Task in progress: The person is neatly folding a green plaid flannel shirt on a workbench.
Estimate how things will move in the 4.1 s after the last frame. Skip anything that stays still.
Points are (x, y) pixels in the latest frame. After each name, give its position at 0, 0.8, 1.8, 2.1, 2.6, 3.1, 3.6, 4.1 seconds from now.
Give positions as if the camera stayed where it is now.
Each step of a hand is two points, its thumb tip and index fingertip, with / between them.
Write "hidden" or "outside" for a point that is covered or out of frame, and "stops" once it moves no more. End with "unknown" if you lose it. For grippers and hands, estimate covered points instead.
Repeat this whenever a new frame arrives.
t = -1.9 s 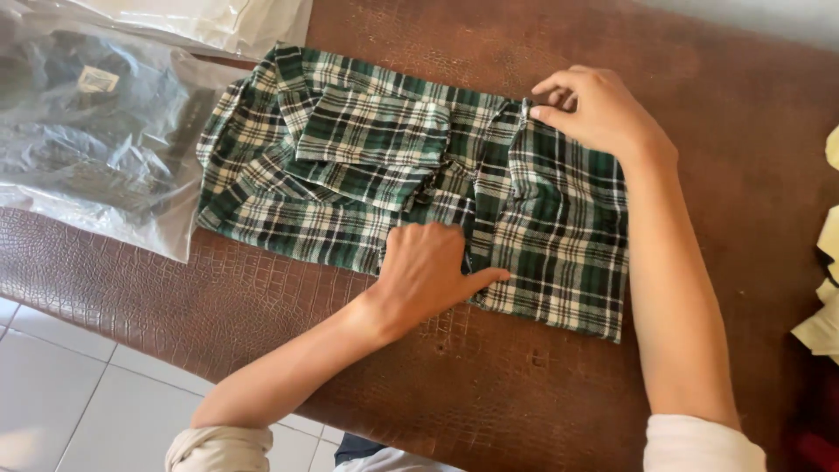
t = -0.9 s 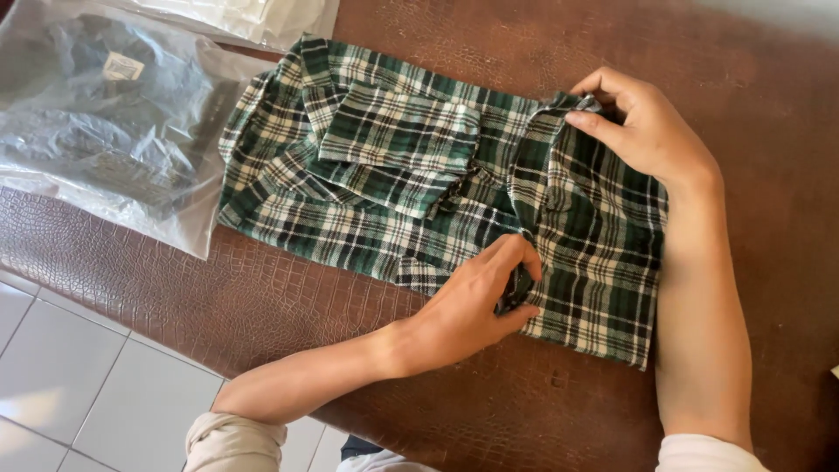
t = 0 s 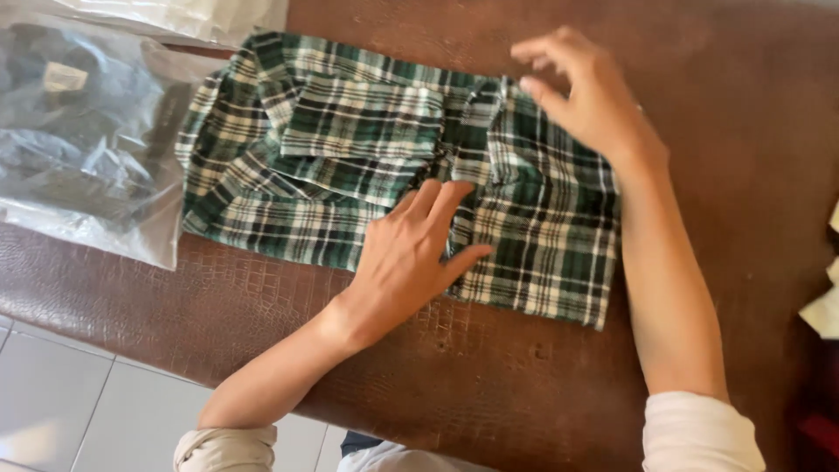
left hand: (491, 243)/(467, 192) (593, 339)/(627, 275) (545, 151)/(546, 96) (512, 167)/(503, 165) (494, 194)/(499, 172) (490, 181)/(483, 171) (528, 220)/(528, 147) (530, 219)/(522, 142)
right hand: (527, 85)/(518, 56) (551, 159)/(532, 138) (544, 159)/(562, 115) (551, 160)/(538, 146) (523, 198)/(526, 190) (527, 183)/(525, 173) (545, 171)/(543, 136) (554, 165)/(549, 123)

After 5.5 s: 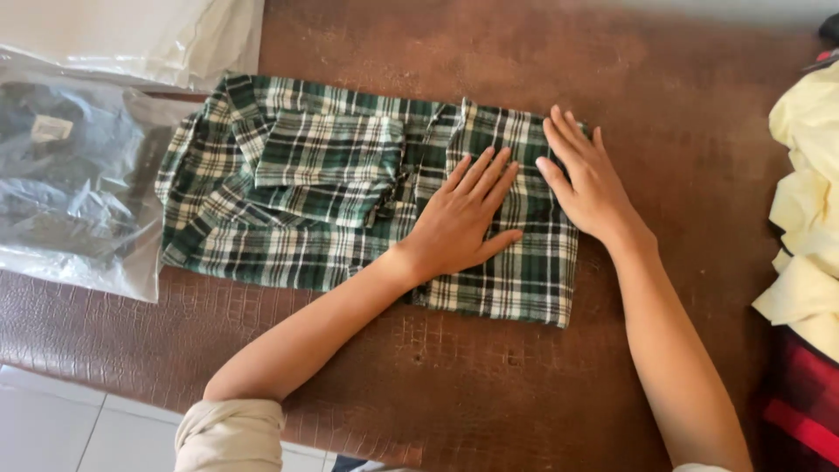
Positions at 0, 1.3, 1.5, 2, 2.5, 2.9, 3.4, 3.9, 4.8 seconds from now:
green plaid flannel shirt: (374, 199) (374, 199) (374, 199) (374, 199) (382, 207) (459, 207) (468, 206) (470, 207) (480, 188)
left hand: (525, 235)/(520, 167) (522, 256)/(508, 186) (537, 252)/(522, 169) (527, 235)/(512, 160) (431, 206)/(423, 138) (445, 238)/(434, 154) (443, 236)/(438, 160) (384, 224)/(358, 153) (342, 112)/(308, 56)
right hand: (540, 160)/(544, 117) (529, 181)/(521, 144) (526, 178)/(514, 141) (523, 176)/(532, 132) (486, 205)/(502, 156) (589, 199)/(597, 147) (458, 244)/(452, 183) (459, 245)/(458, 187) (577, 190)/(560, 153)

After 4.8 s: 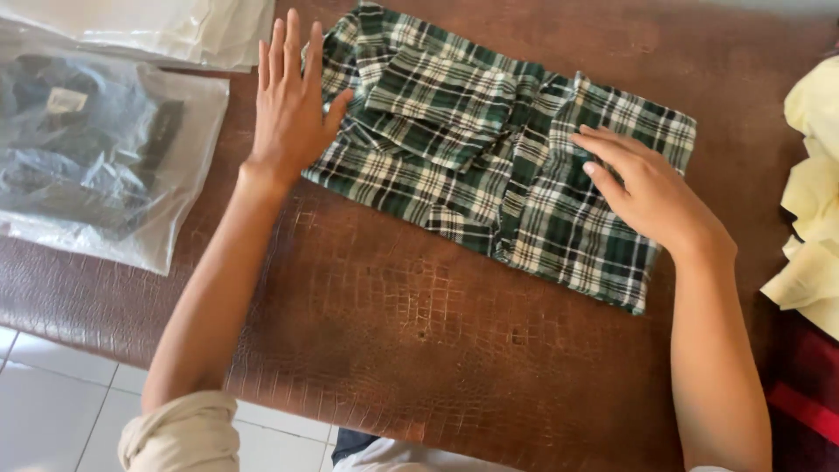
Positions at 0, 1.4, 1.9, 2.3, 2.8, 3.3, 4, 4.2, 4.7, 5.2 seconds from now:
green plaid flannel shirt: (496, 160) (491, 149) (538, 166) (450, 186) (428, 155) (403, 140) (405, 134) (399, 136) (409, 166) (481, 182)
left hand: (351, 86)/(318, 25) (656, 294)/(647, 289) (709, 321)/(709, 292) (555, 209)/(543, 209) (329, 189)/(329, 194) (307, 189)/(301, 193) (305, 160)/(289, 171) (289, 157)/(279, 164) (295, 139)/(271, 110) (412, 89)/(403, 71)
right hand: (590, 171)/(573, 134) (694, 124)/(715, 119) (770, 116)/(791, 100) unknown

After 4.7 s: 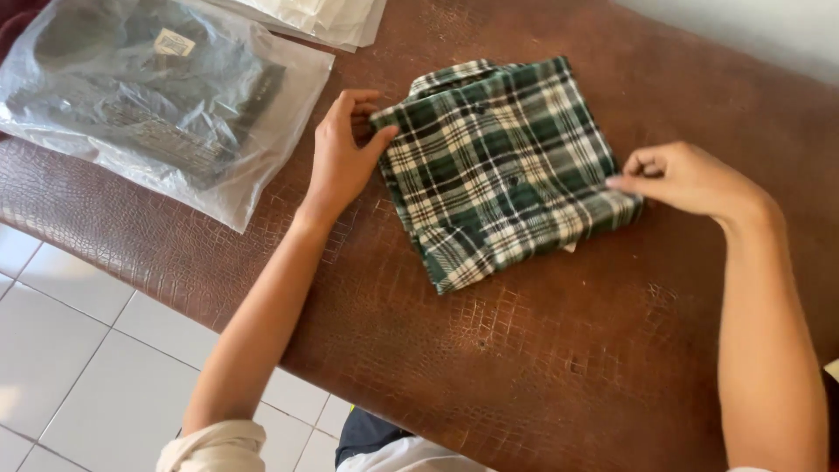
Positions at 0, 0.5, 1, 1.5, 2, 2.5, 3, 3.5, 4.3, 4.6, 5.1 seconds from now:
green plaid flannel shirt: (501, 170) (561, 199) (559, 196) (561, 188) (564, 185) (560, 184) (567, 183) (567, 183) (568, 179) (566, 176) (556, 182)
left hand: (394, 127)/(380, 97) (507, 102)/(501, 83) (499, 92)/(502, 84) (479, 89)/(480, 65) (485, 94)/(483, 62) (484, 96)/(483, 74) (565, 213)/(572, 171) (543, 201)/(534, 154) (463, 172)/(449, 160) (479, 142)/(457, 138) (465, 133)/(454, 131)
right hand: (613, 187)/(623, 201) (650, 146)/(654, 114) (647, 124)/(656, 120) (655, 131)/(665, 109) (660, 132)/(675, 112) (651, 131)/(656, 126) (578, 174)/(582, 138) (567, 182)/(581, 140) (565, 189)/(573, 162) stops

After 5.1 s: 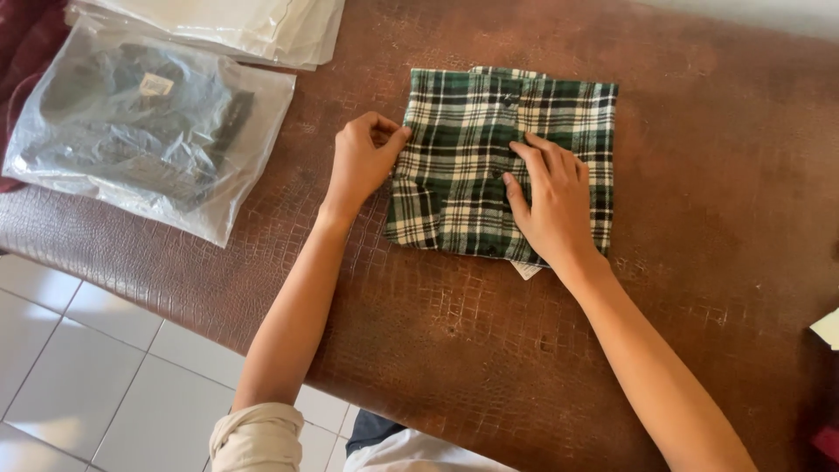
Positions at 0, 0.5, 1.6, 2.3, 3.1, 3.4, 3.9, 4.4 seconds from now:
left hand: (408, 131)/(399, 131) (421, 118)/(404, 125) (407, 215)/(387, 183) (487, 201)/(482, 146) (507, 158)/(483, 104) (450, 120)/(432, 88) (420, 120)/(408, 120) (420, 152)/(397, 164)
right hand: (508, 171)/(513, 145) (509, 172)/(514, 145) (514, 172)/(516, 146) (511, 185)/(530, 137) (490, 126)/(489, 86) (488, 114)/(487, 77) (415, 78)/(417, 65) (414, 67)/(422, 68)

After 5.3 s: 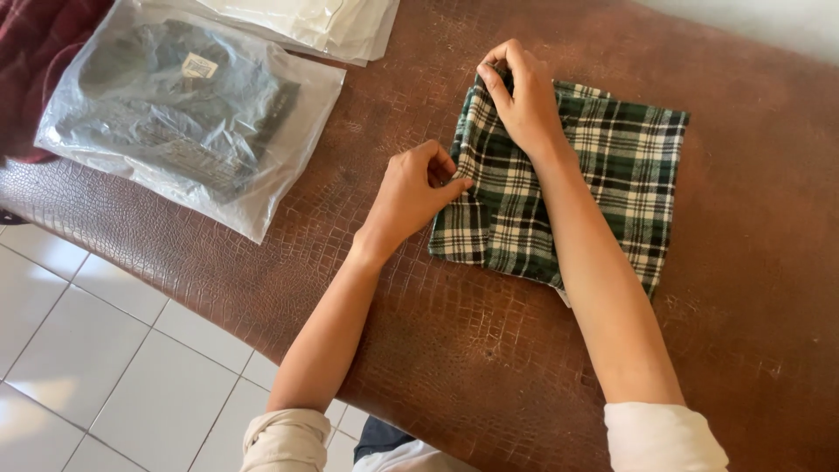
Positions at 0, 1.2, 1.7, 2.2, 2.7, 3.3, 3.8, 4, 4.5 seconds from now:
left hand: (472, 182)/(451, 179) (481, 192)/(477, 161) (495, 249)/(477, 185) (466, 165)/(455, 142) (461, 157)/(452, 144) (517, 201)/(548, 158) (577, 240)/(577, 172) (584, 194)/(587, 146) (609, 232)/(605, 156)
right hand: (480, 64)/(486, 66) (454, 93)/(450, 76) (465, 124)/(453, 116) (485, 152)/(472, 142) (482, 155)/(471, 141) (575, 132)/(561, 114) (593, 179)/(598, 132) (579, 186)/(589, 136) (650, 133)/(669, 93)

